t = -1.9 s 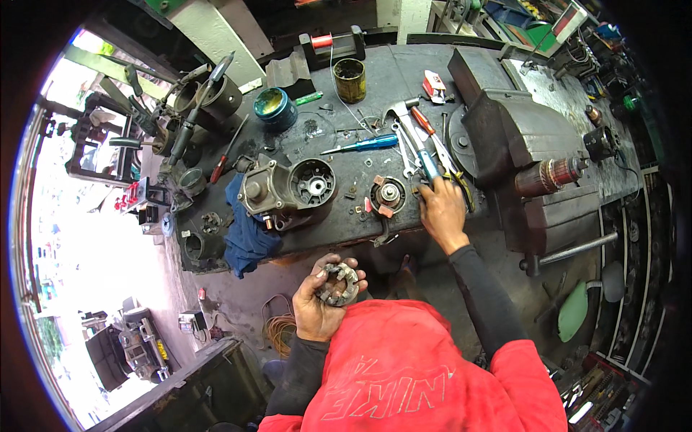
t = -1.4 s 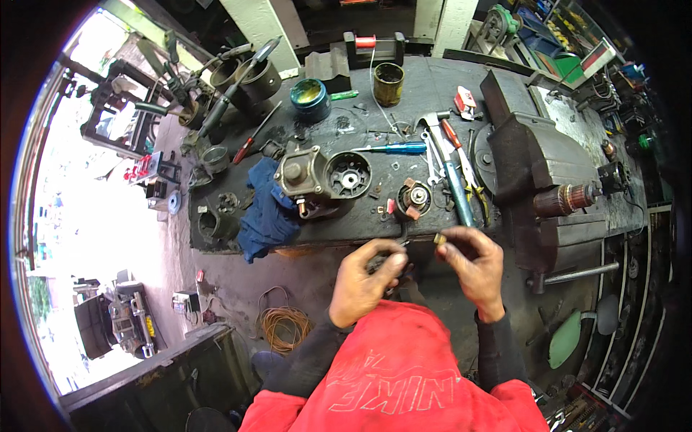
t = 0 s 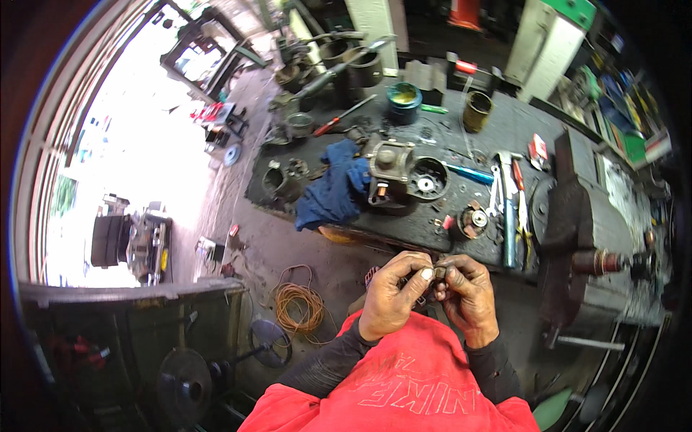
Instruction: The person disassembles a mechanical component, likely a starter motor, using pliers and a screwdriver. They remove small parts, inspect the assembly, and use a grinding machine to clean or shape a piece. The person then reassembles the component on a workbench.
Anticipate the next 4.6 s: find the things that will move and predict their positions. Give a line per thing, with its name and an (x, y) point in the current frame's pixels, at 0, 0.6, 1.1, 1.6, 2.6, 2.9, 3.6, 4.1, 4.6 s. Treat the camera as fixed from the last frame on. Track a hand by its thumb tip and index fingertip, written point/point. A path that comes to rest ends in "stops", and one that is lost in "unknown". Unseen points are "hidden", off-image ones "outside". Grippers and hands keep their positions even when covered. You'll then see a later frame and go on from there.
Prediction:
round metal brush holder: (429, 283) (254, 269) (200, 193) (210, 105) (228, 41) (243, 31) (255, 11) (264, 8) (272, 4)
small brass-colored piece: (439, 272) (254, 255) hidden hidden hidden hidden hidden hidden hidden
left hand: (427, 272)/(430, 270) (250, 256)/(263, 256) (202, 193)/(207, 193) (183, 124)/(187, 125) (229, 39)/(231, 41) (245, 28)/(247, 29) (255, 9)/(257, 9) (267, 6)/(267, 6) (274, 4)/(275, 3)
right hand: (452, 270)/(443, 262) (255, 262)/(255, 253) (200, 182)/(199, 182) (180, 119)/(179, 117) (230, 38)/(231, 37) (245, 28)/(248, 27) (287, 7)/(291, 3) (280, 5)/(284, 2) (275, 1)/(275, 2)

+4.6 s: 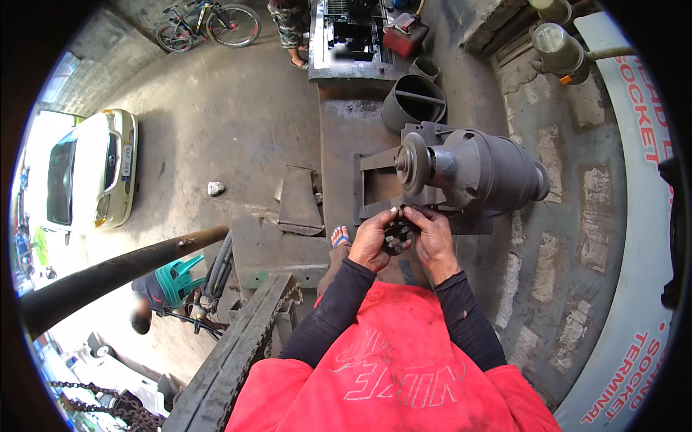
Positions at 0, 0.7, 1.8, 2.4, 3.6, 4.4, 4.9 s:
left hand: (389, 208)/(398, 211) (401, 203)/(406, 213) (407, 202)/(412, 206) (407, 211)/(402, 208) (405, 203)/(412, 212) stops
right hand: (409, 209)/(403, 206) (414, 209)/(411, 203) stops

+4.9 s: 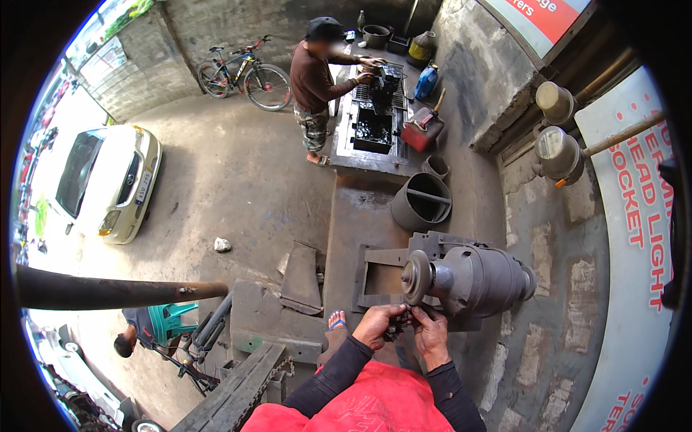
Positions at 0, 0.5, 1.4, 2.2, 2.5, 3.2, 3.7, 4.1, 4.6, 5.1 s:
round metal brush holder: (399, 324) (397, 323) (398, 317) (384, 348) (415, 407) outside outside hidden hidden hidden
left hand: (401, 304)/(408, 309) (400, 303)/(404, 312) (400, 306)/(398, 305) (389, 329)/(395, 335) (427, 399)/(427, 403) outside outside unknown
right hand: (416, 308)/(414, 303) (409, 309)/(405, 306) (408, 308)/(405, 303) (448, 309)/(444, 308) (441, 421)/(448, 412) outside outside unknown

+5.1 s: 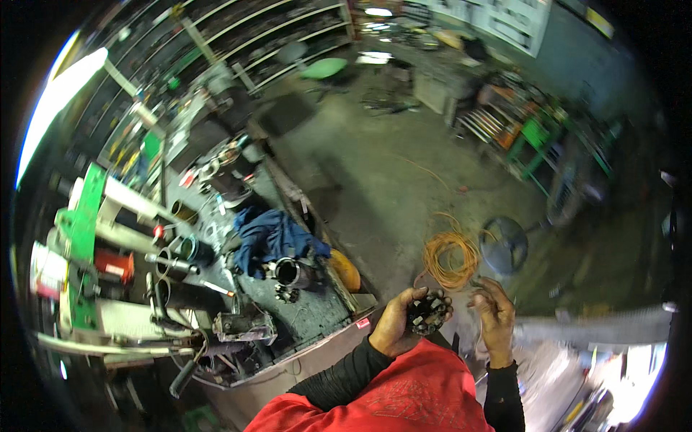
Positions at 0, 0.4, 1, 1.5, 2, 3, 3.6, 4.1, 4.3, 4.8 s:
round metal brush holder: (428, 312) (364, 198) (264, 155) (236, 140) (234, 142) (227, 136) (233, 136) (240, 134) (242, 131) hidden
yellow-handled long-nose pliers: hidden (221, 153) (221, 153) (223, 160) (216, 132) (220, 103) (224, 103) (235, 100) (238, 99) (240, 108)
left hand: (420, 286)/(440, 289) (343, 188)/(358, 177) (249, 168)/(254, 151) (230, 154)/(225, 148) (223, 156)/(224, 148) (220, 139)/(222, 142) (228, 136)/(229, 137) (232, 132)/(241, 130) (234, 128)/(243, 126) (236, 141)/(245, 144)
right hand: (475, 303)/(476, 287) (475, 268)/(474, 276) (249, 146)/(252, 145) (243, 157)/(242, 153) (235, 132)/(237, 133) (255, 99)/(249, 102) (257, 101)/(255, 104) (265, 103)/(271, 101) (267, 101)/(274, 100) (266, 113)/(273, 113)

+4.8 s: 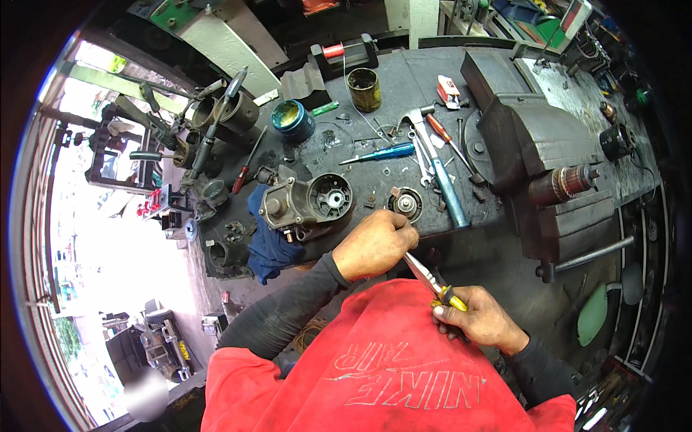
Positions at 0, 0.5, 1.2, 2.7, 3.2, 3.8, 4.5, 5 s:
round metal brush holder: hidden hidden (403, 258) (385, 214) (373, 211) (380, 222) (366, 209) (379, 248)
yellow-handled long-nose pliers: (437, 287) (433, 286) (450, 298) (449, 263) (420, 288) (425, 295) (438, 291) (469, 246)
left hand: (409, 234)/(404, 244) (404, 243)/(403, 248) (426, 239)/(428, 259) (377, 243)/(407, 187) (368, 274)/(403, 194) (418, 266)/(411, 212) (402, 258)/(403, 188) (389, 282)/(415, 241)
right hand: (433, 310)/(436, 316) (434, 310)/(437, 317) (462, 322)/(448, 328) (418, 290)/(418, 280) (442, 332)/(422, 344) (446, 328)/(429, 343) (458, 339)/(444, 321) (528, 247)/(527, 216)

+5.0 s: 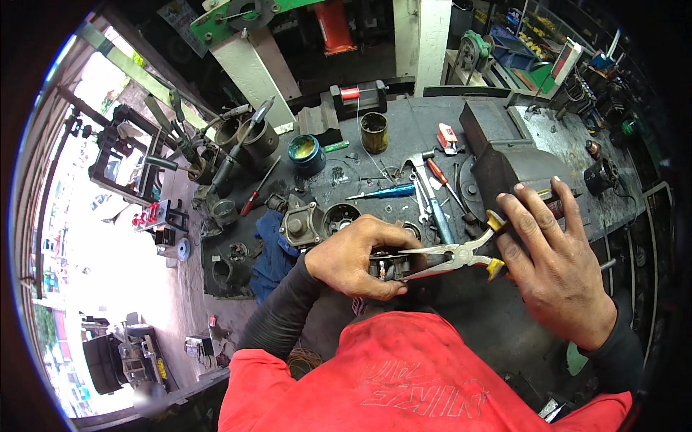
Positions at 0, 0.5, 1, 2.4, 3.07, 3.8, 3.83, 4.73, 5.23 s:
round metal brush holder: (389, 266) (390, 273) (392, 262) (403, 273) (408, 275) (407, 303) (407, 303) (458, 272) (461, 258)
yellow-handled long-nose pliers: (467, 255) (464, 262) (458, 206) (450, 203) stops
left hand: (398, 294)/(419, 261) (397, 295)/(417, 262) (386, 241)/(413, 244) (395, 229)/(417, 240) (396, 232)/(421, 236) (391, 272)/(416, 275) (388, 273)/(414, 276) (397, 253)/(392, 226) (399, 232)/(403, 226)
right hand: (513, 260)/(511, 236) (509, 268)/(514, 251) (459, 226)/(467, 216) (414, 283)/(414, 255) (418, 277)/(416, 241) (412, 327)/(410, 306) (417, 328)/(416, 306) (457, 294)/(463, 273) (463, 279)/(467, 257)

